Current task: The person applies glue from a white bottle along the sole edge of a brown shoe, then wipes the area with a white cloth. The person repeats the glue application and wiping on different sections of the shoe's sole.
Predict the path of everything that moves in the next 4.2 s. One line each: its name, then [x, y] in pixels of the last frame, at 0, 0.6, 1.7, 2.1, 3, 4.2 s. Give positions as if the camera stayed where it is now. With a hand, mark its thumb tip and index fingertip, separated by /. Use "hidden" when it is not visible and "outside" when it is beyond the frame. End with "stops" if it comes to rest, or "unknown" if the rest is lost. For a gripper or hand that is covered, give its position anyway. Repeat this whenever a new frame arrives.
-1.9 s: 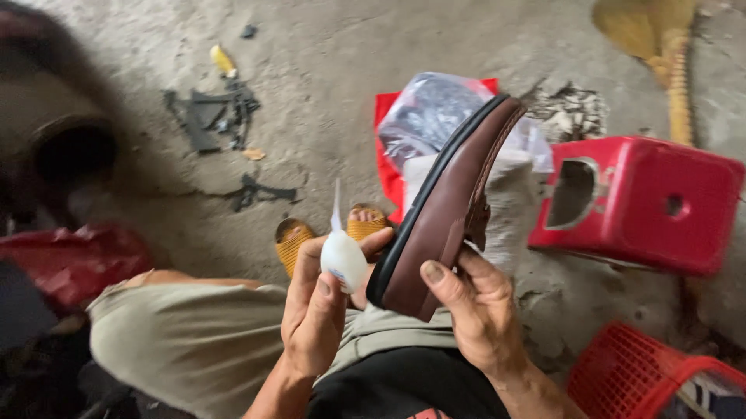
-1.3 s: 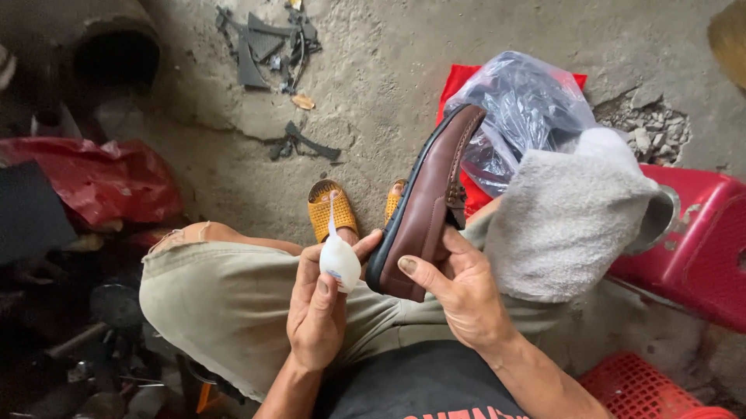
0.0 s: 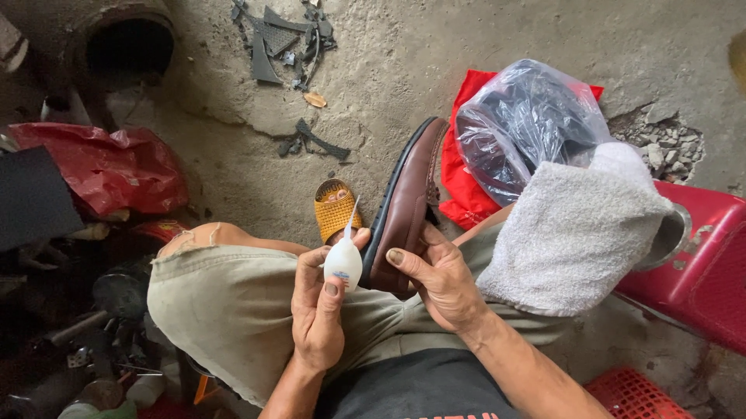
brown leather shoe: [406, 206] [412, 200] [445, 220] [529, 238] [587, 268] [575, 269]
white glue bottle: [343, 263] [334, 252] [338, 268] [294, 359] [363, 367] [367, 368]
left hand: [334, 285]/[339, 261] [328, 270]/[335, 247] [328, 294]/[329, 266] [296, 381]/[269, 340] [366, 390]/[343, 343] [367, 386]/[345, 348]
right hand: [391, 253]/[386, 219] [403, 246]/[399, 211] [402, 288]/[409, 269] [437, 315]/[463, 291] [447, 330]/[474, 320] [451, 331]/[485, 317]

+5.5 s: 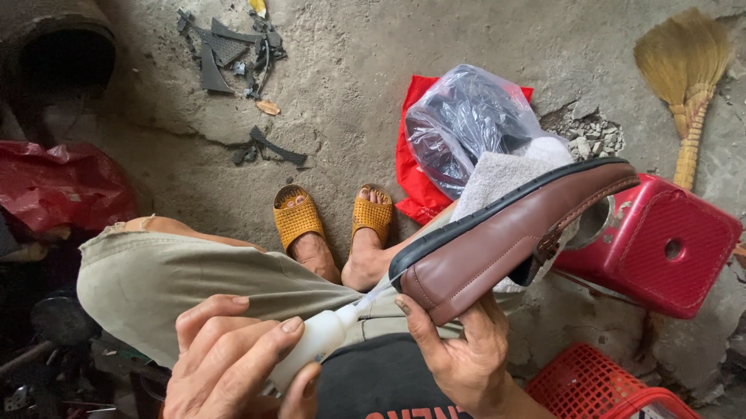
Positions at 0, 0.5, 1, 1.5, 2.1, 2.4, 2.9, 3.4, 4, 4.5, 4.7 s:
brown leather shoe: [508, 236] [503, 236] [427, 253] [486, 248] [480, 247] [480, 246] [482, 248] [446, 255] [459, 272] [535, 271] [533, 275]
white glue bottle: [312, 342] [307, 348] [294, 369] [286, 374] [289, 362] [292, 355] [298, 347] [278, 368] [275, 381] [369, 318] [365, 314]
left hand: [316, 357]/[293, 325] [315, 363]/[291, 331] [295, 393]/[271, 350] [288, 399]/[263, 357] [295, 383]/[268, 343] [296, 376]/[271, 337] [304, 365]/[280, 326] [276, 387]/[252, 349] [228, 389]/[239, 367] [372, 343]/[351, 300] [371, 336]/[350, 294]
right hand: [403, 304]/[432, 286] [404, 307]/[437, 280] [409, 318]/[406, 295] [386, 314]/[404, 305] [387, 316]/[406, 309] [385, 316]/[403, 312] [386, 313]/[402, 306] [406, 313]/[416, 298] [402, 331]/[436, 312] [460, 285]/[484, 293] [453, 296]/[468, 289]

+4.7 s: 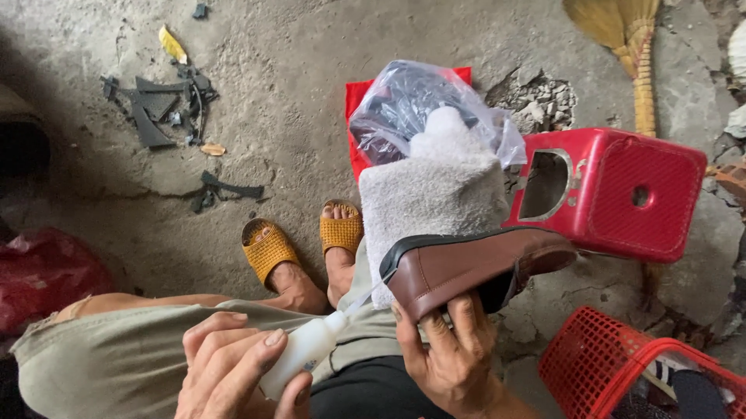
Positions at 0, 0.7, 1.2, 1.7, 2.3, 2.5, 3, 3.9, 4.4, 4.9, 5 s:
brown leather shoe: [472, 268] [478, 266] [481, 282] [477, 290] [477, 302] [477, 301] [477, 297] [485, 286] [486, 279] stops
white glue bottle: [301, 351] [297, 339] [307, 365] [328, 375] [339, 385] [335, 396] [341, 393] [354, 383] [368, 368] stops
left hand: [311, 373]/[280, 336] [305, 355]/[278, 327] [316, 385]/[287, 353] [338, 396]/[309, 370] [349, 402]/[321, 378] [347, 413]/[317, 388] [354, 413]/[325, 385] [364, 402]/[338, 376] [378, 386]/[354, 358] stops
right hand: [398, 308]/[413, 297] [389, 320]/[400, 310] [432, 317]/[422, 307] [459, 320]/[439, 297] [464, 334]/[447, 304] [467, 333]/[450, 307] [474, 330]/[458, 304] [512, 312]/[481, 282] [518, 303]/[487, 271] [527, 298]/[493, 269] [528, 297]/[494, 267]

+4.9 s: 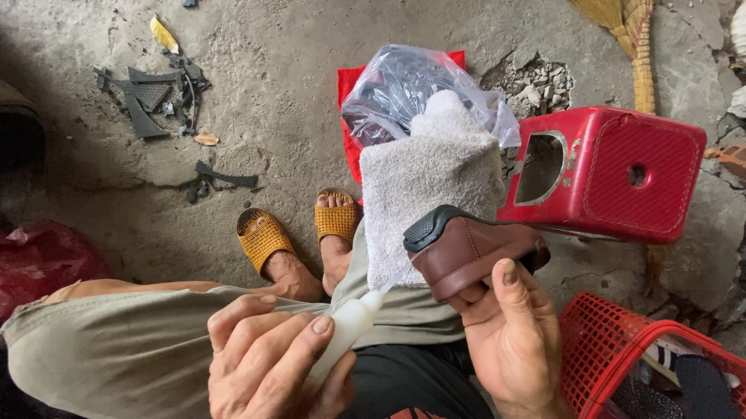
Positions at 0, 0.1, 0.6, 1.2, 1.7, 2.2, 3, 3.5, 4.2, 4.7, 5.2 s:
brown leather shoe: [472, 249] [471, 249] [470, 235] [464, 196] [449, 177] [436, 172] [436, 175] [439, 161] [438, 152] stops
white glue bottle: [343, 333] [345, 334] [312, 272] [339, 215] [294, 253] [304, 235] [306, 234] [311, 226] [317, 198] [317, 204] [316, 209]
left hand: [350, 351]/[326, 322] [352, 355]/[327, 325] [310, 292]/[292, 245] [325, 234]/[322, 204] [309, 274]/[270, 239] [314, 249]/[284, 221] [315, 245]/[290, 221] [321, 239]/[292, 212] [323, 205]/[301, 182] [324, 213]/[301, 189] [324, 219]/[302, 199]
right hand: [508, 269]/[476, 242] [510, 268]/[477, 240] [514, 257]/[479, 216] [457, 238]/[471, 246] [434, 210]/[448, 218] [414, 209]/[425, 211] [416, 212]/[427, 216] [435, 186]/[447, 196] [433, 175]/[435, 177] [436, 176]/[438, 173] [439, 174]/[436, 167]

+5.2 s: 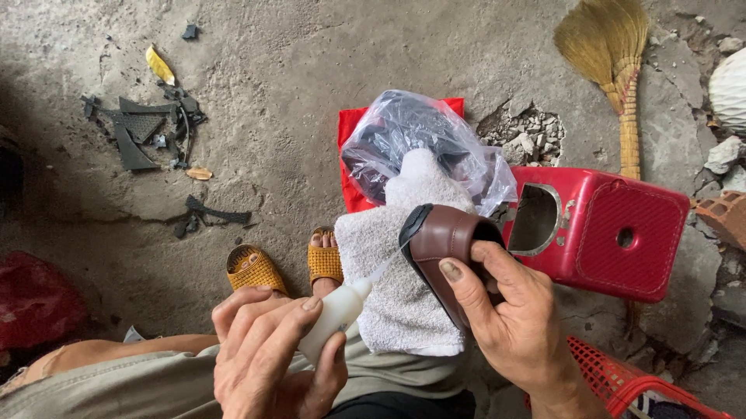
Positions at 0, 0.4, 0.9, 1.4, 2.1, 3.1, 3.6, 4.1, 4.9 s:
brown leather shoe: [450, 247] [455, 251] [515, 265] [569, 296] [454, 303] [429, 326] [382, 337] [332, 349] [310, 368]
white glue bottle: [331, 319] [272, 288] [370, 279] [350, 291] [354, 311] [183, 340] outside outside outside
white towel: [385, 251] [385, 251] [416, 259] [408, 253] stops
left hand: [339, 330]/[316, 307] [267, 316]/[245, 273] [356, 291]/[373, 272] [337, 308]/[348, 283] [338, 332]/[361, 306] [176, 367]/[180, 331] outside outside outside
right hand: [451, 271]/[447, 258] [464, 264]/[478, 268] [555, 229]/[536, 231] [666, 266]/[647, 240] [473, 308]/[484, 310] [411, 347]/[430, 384] unknown

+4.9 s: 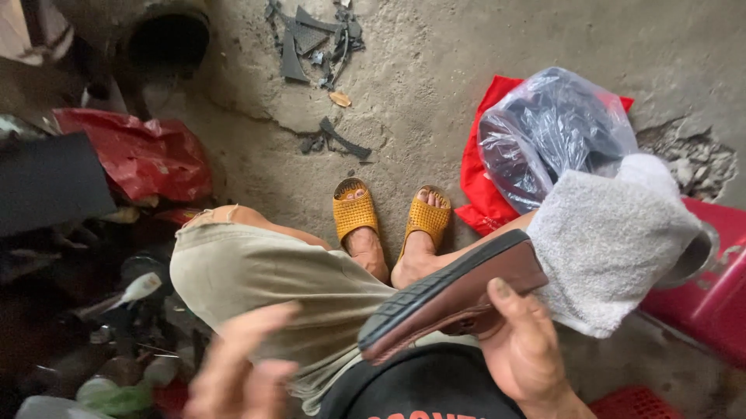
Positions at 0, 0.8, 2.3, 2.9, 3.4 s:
brown leather shoe: [455, 297] [450, 295] [441, 285] [453, 280] [459, 265]
left hand: [272, 369]/[275, 318] [384, 347]/[376, 301] [399, 315]/[390, 288] [411, 316]/[398, 284] [420, 293]/[430, 248]
right hand: [495, 285]/[468, 279] [444, 314]/[435, 311] [435, 316]/[429, 315] [442, 300]/[430, 301] [444, 284]/[431, 301]

